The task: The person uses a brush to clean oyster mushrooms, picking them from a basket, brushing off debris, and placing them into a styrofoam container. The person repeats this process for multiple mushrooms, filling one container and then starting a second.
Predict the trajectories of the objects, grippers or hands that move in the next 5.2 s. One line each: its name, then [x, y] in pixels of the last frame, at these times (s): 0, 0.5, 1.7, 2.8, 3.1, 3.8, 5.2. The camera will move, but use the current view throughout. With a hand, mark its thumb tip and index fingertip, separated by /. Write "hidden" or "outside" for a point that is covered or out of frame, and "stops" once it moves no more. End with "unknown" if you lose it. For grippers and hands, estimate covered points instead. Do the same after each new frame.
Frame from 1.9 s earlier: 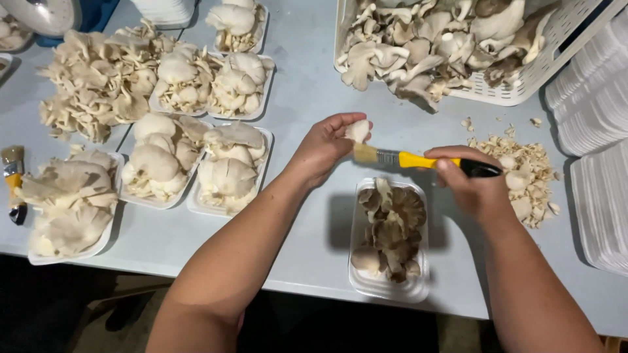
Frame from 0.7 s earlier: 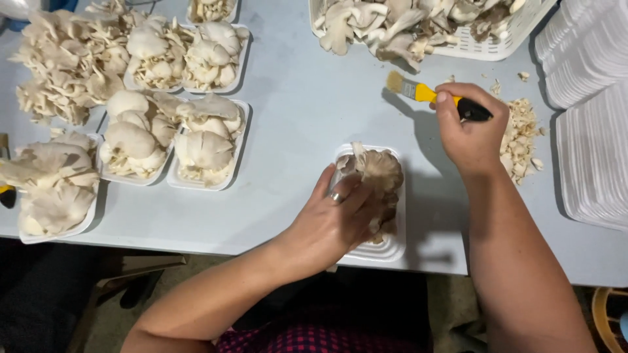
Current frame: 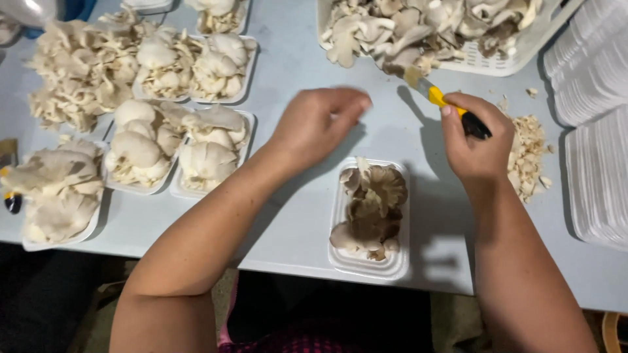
yellow and black brush: [440, 98] [442, 102] [441, 102] [474, 101] [418, 127] [451, 105] [411, 111]
frilly beige oyster mushroom: hidden hidden [374, 195] [359, 148] [356, 129] [364, 202] hidden
left hand: [368, 104]/[373, 101] [382, 205]/[368, 199] [349, 198]/[368, 189] [336, 144]/[352, 139] [335, 127]/[350, 110] [378, 219]/[383, 210] [326, 97]/[327, 84]
right hand: [448, 108]/[446, 98] [445, 109]/[444, 101] [448, 112]/[446, 102] [515, 102]/[497, 101] [442, 117]/[428, 122] [468, 112]/[459, 103] [440, 114]/[425, 107]

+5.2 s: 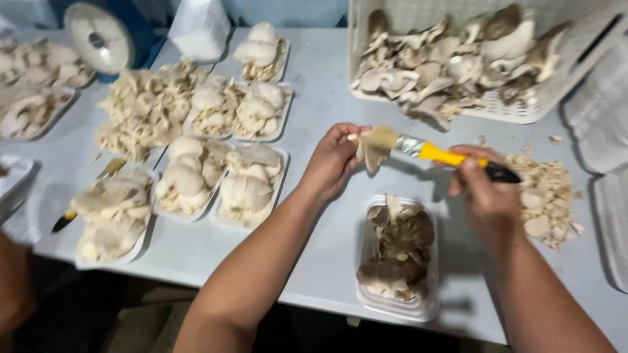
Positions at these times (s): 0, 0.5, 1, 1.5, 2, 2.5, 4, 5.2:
yellow and black brush: [440, 156] [435, 166] [444, 161] [466, 151] [463, 150] [463, 152] [448, 156] [429, 178]
flat grey-beige oyster mushroom: [371, 150] [374, 135] [373, 144] [412, 210] hidden hidden [413, 220] [413, 220]
small dark brown oyster mushroom: [378, 24] [378, 24] [378, 24] [378, 24] [378, 24] [378, 24] [379, 25] [362, 168]
left hand: [358, 140]/[359, 129] [356, 140]/[351, 132] [362, 139]/[357, 145] [426, 235]/[407, 223] [430, 244]/[442, 210] [427, 254]/[433, 225] [377, 62]/[376, 50] [357, 150]/[370, 148]
right hand: [468, 160]/[452, 153] [457, 168]/[442, 164] [467, 168]/[458, 157] [475, 156]/[470, 149] [474, 154]/[471, 147] [473, 154]/[469, 148] [447, 171]/[448, 162] [446, 182]/[441, 173]

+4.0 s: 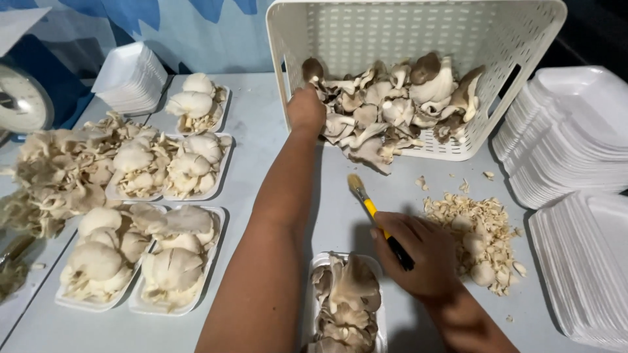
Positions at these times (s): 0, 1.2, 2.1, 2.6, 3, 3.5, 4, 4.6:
yellow and black brush: [375, 215] [361, 238] [411, 213] [404, 217] [408, 213] [398, 215] [392, 222] [396, 211]
small dark brown oyster mushroom: [312, 72] [291, 232] [317, 308] hidden hidden hidden hidden hidden
left hand: [315, 106]/[313, 95] [289, 209]/[303, 204] [329, 308]/[338, 279] [355, 325]/[371, 307] [356, 343]/[333, 344] [332, 176]/[343, 182] [320, 129]/[322, 127] [293, 219]/[294, 209]
right hand: [376, 231]/[375, 222] [377, 242]/[372, 230] [429, 214]/[416, 210] [421, 219]/[412, 212] [423, 215]/[414, 210] [413, 218]/[404, 212] [402, 231]/[398, 221] [416, 212]/[406, 207]

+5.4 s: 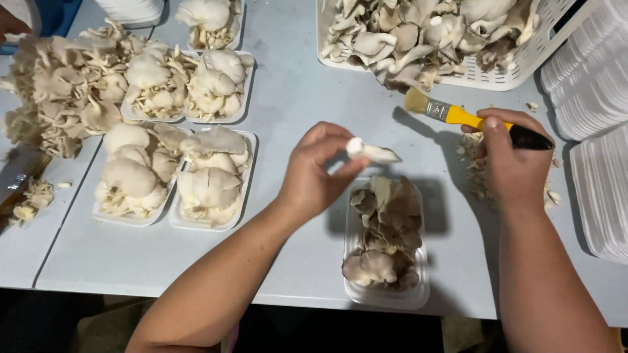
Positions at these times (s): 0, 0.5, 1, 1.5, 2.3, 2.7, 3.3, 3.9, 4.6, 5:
yellow and black brush: [469, 119] [461, 125] [463, 124] [459, 127] [468, 120] [486, 115] [511, 108] [487, 113] [426, 138] [421, 142]
brown oyster mushroom with curved white stem: [373, 152] [402, 218] [393, 215] [402, 211] [398, 212] [392, 207] stops
small cream mushroom piece: hidden hidden hidden hidden hidden hidden hidden [391, 89] [351, 123] [354, 122]
left hand: [368, 164]/[364, 150] [403, 208]/[403, 211] [392, 210]/[403, 206] [392, 226]/[391, 220] [385, 214]/[410, 211] [353, 114]/[370, 124] [437, 47]/[436, 64] [391, 72]/[389, 74] [349, 127]/[349, 110] [339, 128]/[353, 110]
right hand: [492, 117]/[481, 115] [478, 125]/[471, 121] [478, 125]/[471, 121] [474, 126]/[468, 123] [484, 124]/[476, 120] [500, 119]/[492, 113] [518, 118]/[512, 114] [494, 119]/[491, 113] [449, 138]/[435, 135] [441, 142]/[429, 139]

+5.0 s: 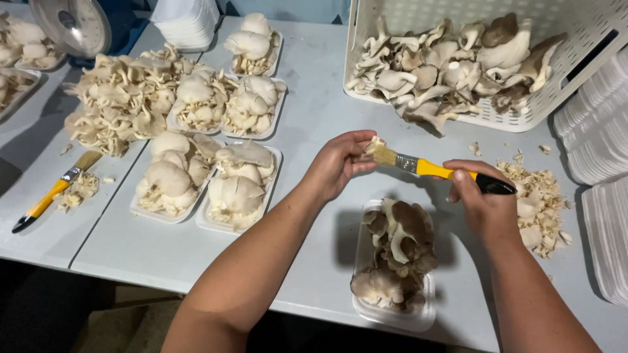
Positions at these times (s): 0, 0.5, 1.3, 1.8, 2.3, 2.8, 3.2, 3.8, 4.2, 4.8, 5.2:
yellow and black brush: [437, 171] [467, 165] [447, 196] [451, 194] [509, 177] [494, 185] [460, 181] [478, 172] [484, 167] [529, 176] [513, 173]
small cream mushroom piece: [375, 147] [374, 152] [425, 182] [427, 183] [422, 187] [417, 192] [388, 159] [368, 225] [365, 247] [362, 251] [362, 251]
left hand: [361, 151]/[375, 137] [377, 155]/[384, 142] [427, 187]/[439, 174] [421, 172]/[429, 174] [394, 167]/[400, 164] [411, 184]/[423, 188] [379, 155]/[383, 150] [371, 216]/[379, 223] [362, 237]/[370, 237] [390, 169]/[399, 171] [338, 217]/[351, 222]
right hand: [456, 172]/[444, 168] [494, 164]/[482, 166] [436, 179]/[438, 178] [439, 172]/[431, 174] [502, 173]/[503, 170] [470, 190]/[483, 157] [483, 178]/[470, 183] [494, 166]/[488, 174] [500, 161]/[496, 168] [557, 156]/[549, 165] [540, 157]/[533, 165]

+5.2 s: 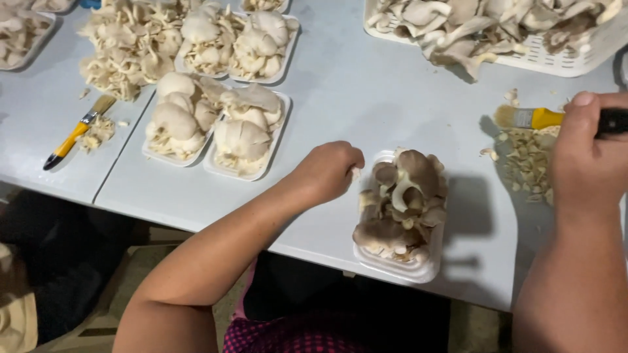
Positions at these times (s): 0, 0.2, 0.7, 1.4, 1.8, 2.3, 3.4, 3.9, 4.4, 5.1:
yellow and black brush: [552, 119] [552, 116] [545, 118] [580, 112] [614, 107] [564, 112] [525, 115] [519, 113] [505, 85] [494, 82]
small mushroom scrap: [489, 154] [489, 154] [489, 154] [489, 154] [471, 134] [445, 105] [367, 182] hidden hidden hidden
left hand: [346, 165]/[360, 171] [349, 174]/[360, 172] [361, 177]/[383, 183] [448, 116]/[457, 127] [487, 130]/[505, 127] [434, 109]/[441, 104] [356, 183]/[370, 187] [371, 198]/[376, 202] [374, 23]/[382, 21] [381, 20]/outside
right hand: [590, 98]/[579, 109] [589, 99]/[574, 113] [580, 101]/[565, 116] [622, 89]/[608, 109] outside [613, 91]/[592, 107] [553, 101]/[541, 115] [545, 103]/[537, 112] [507, 108]/[501, 106] [481, 111]/[482, 95]

